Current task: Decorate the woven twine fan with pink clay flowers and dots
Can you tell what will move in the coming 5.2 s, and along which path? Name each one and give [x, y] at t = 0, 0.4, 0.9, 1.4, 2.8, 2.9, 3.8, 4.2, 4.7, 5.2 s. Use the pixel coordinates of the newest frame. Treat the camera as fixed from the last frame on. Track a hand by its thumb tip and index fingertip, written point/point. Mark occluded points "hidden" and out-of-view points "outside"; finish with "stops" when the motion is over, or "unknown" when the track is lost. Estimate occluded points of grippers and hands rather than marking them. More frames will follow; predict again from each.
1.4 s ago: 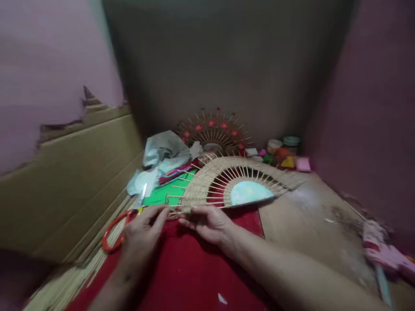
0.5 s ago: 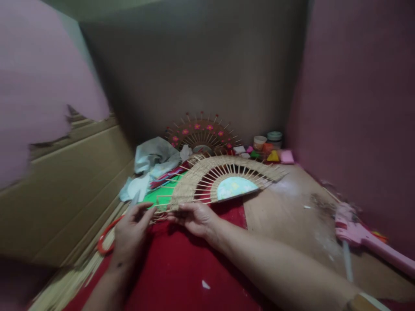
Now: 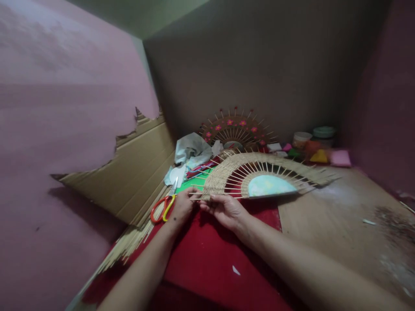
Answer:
loose twine strand: [196, 197] [197, 196] [195, 198] [191, 190] [201, 188] [203, 189] [205, 190] [205, 182] [206, 176] [207, 172]
left hand: [202, 194]/[200, 197] [208, 191]/[206, 191] [193, 194]/[191, 194] [195, 181]/[192, 179] [202, 176]/[199, 177] [205, 177]/[202, 179] [217, 181]/[218, 181] [209, 172]/[209, 173] [208, 164]/[208, 165] [208, 158]/[206, 159]
right hand: [208, 197]/[207, 193] [211, 197]/[207, 193] [211, 198]/[210, 195] [212, 197]/[213, 197] [215, 204]/[210, 205] [216, 204]/[210, 206] [216, 207]/[208, 208] [215, 207]/[206, 212] [216, 207]/[207, 212] [217, 207]/[207, 208]

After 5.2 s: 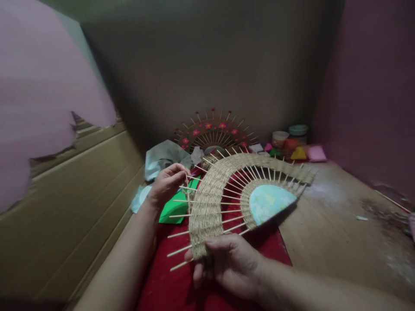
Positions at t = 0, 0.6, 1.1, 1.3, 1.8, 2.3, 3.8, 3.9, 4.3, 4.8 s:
woven twine fan with blue center: [245, 183] [244, 184] [244, 188] [237, 199] [238, 199] [241, 202] [244, 207] [240, 209] [239, 207] [238, 206]
loose twine strand: [188, 190] [193, 190] [193, 197] [198, 192] [199, 190] [200, 192] [204, 193] [200, 188] [200, 180] [198, 179]
left hand: [187, 173]/[186, 173] [206, 178]/[204, 174] [203, 179]/[202, 176] [203, 183]/[205, 180] [203, 189]/[204, 184] [203, 179]/[201, 177] [203, 190]/[206, 199] [201, 191]/[204, 202] [200, 192]/[203, 204] [200, 193]/[203, 205]
right hand: [207, 242]/[194, 245] [209, 243]/[189, 258] [175, 310]/outside [203, 176]/[195, 178] [205, 174]/[196, 179] [201, 182]/[192, 179] [202, 180]/[200, 186] unknown

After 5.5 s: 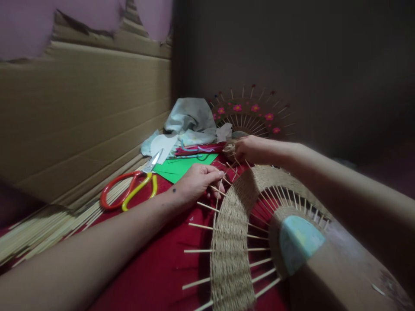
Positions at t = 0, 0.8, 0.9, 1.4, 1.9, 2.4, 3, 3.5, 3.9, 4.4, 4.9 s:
woven twine fan with blue center: [267, 208] [264, 214] [263, 213] [258, 213] [235, 238] [238, 249] [238, 253] [237, 250] [233, 235] [233, 237] [233, 239]
loose twine strand: [230, 161] [243, 169] [244, 169] [238, 169] [232, 171] [246, 177] [257, 177] [285, 157] [271, 169] [252, 175] [252, 167]
left hand: [227, 173]/[224, 186] [226, 171]/[225, 180] [226, 171]/[224, 180] [222, 171]/[220, 179] [223, 162]/[225, 153] [236, 188]/[239, 174] [247, 194]/[252, 183] [237, 190]/[242, 191] [234, 179]/[240, 180] stops
right hand: [242, 157]/[241, 165] [254, 165]/[249, 169] [255, 164]/[249, 169] [247, 166]/[242, 171] [237, 174]/[230, 178] [249, 180]/[241, 183] [263, 179]/[255, 180] [312, 143]/[309, 143] [317, 149]/[317, 144] [256, 169]/[245, 165] [254, 164]/[257, 165]

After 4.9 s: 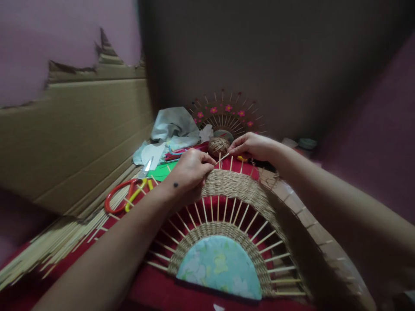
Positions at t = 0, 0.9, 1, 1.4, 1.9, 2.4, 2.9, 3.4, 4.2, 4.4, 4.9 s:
woven twine fan with blue center: [219, 213] [222, 221] [222, 221] [221, 219] [227, 221] [228, 223] [227, 226] [227, 223] [224, 219] stops
loose twine strand: [226, 156] [241, 176] [242, 176] [241, 179] [244, 178] [258, 171] [270, 172] [262, 186] [257, 185] [264, 182] [284, 183]
right hand: [229, 154]/[231, 154] [248, 174]/[244, 178] [248, 175]/[246, 179] [245, 179]/[242, 183] [246, 179]/[244, 181] [262, 169]/[259, 171] [270, 170]/[266, 172] [269, 190]/[262, 192] [262, 184]/[259, 187] [268, 183]/[263, 185] [281, 177]/[276, 179]

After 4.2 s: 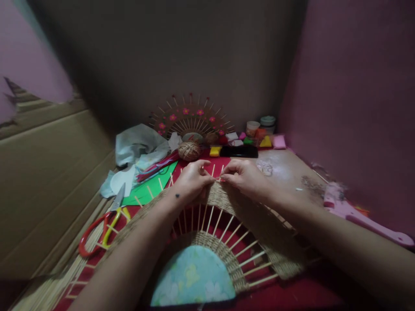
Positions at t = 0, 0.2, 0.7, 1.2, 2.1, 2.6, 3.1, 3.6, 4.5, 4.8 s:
woven twine fan with blue center: [197, 221] [196, 221] [195, 221] [193, 219] [193, 218] [190, 211] [189, 210] [189, 209] [191, 211] [189, 206]
loose twine strand: [221, 179] [224, 174] [243, 168] [234, 185] [235, 180] [265, 181] [267, 182] [248, 185] [243, 183] [272, 183]
left hand: [216, 179]/[215, 165] [220, 178]/[216, 161] [215, 176]/[213, 159] [214, 175]/[211, 160] [232, 181]/[228, 163] [225, 173]/[221, 155] [221, 171]/[217, 154] [219, 171]/[218, 160] [244, 185]/[248, 174] [234, 177]/[240, 162]
right hand: [223, 176]/[221, 180] [227, 174]/[224, 177] [240, 164]/[237, 166] [242, 185]/[235, 192] [238, 178]/[235, 182] [252, 169]/[250, 172] [254, 177]/[253, 177] [247, 184]/[243, 186] [242, 182]/[243, 187] [256, 174]/[255, 177]

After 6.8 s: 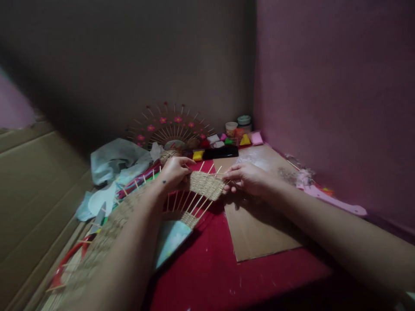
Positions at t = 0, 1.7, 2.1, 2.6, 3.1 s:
loose twine strand: [228, 183] [234, 186] [239, 186] [229, 181] [226, 180]
left hand: [195, 172]/[198, 166] [215, 174]/[221, 165] [214, 170]/[217, 162] [210, 165]/[213, 164] [211, 168]/[213, 166]
right hand: [223, 179]/[226, 180] [233, 173]/[231, 176] [225, 176]/[232, 181] [223, 179]/[235, 177] [223, 179]/[234, 177]

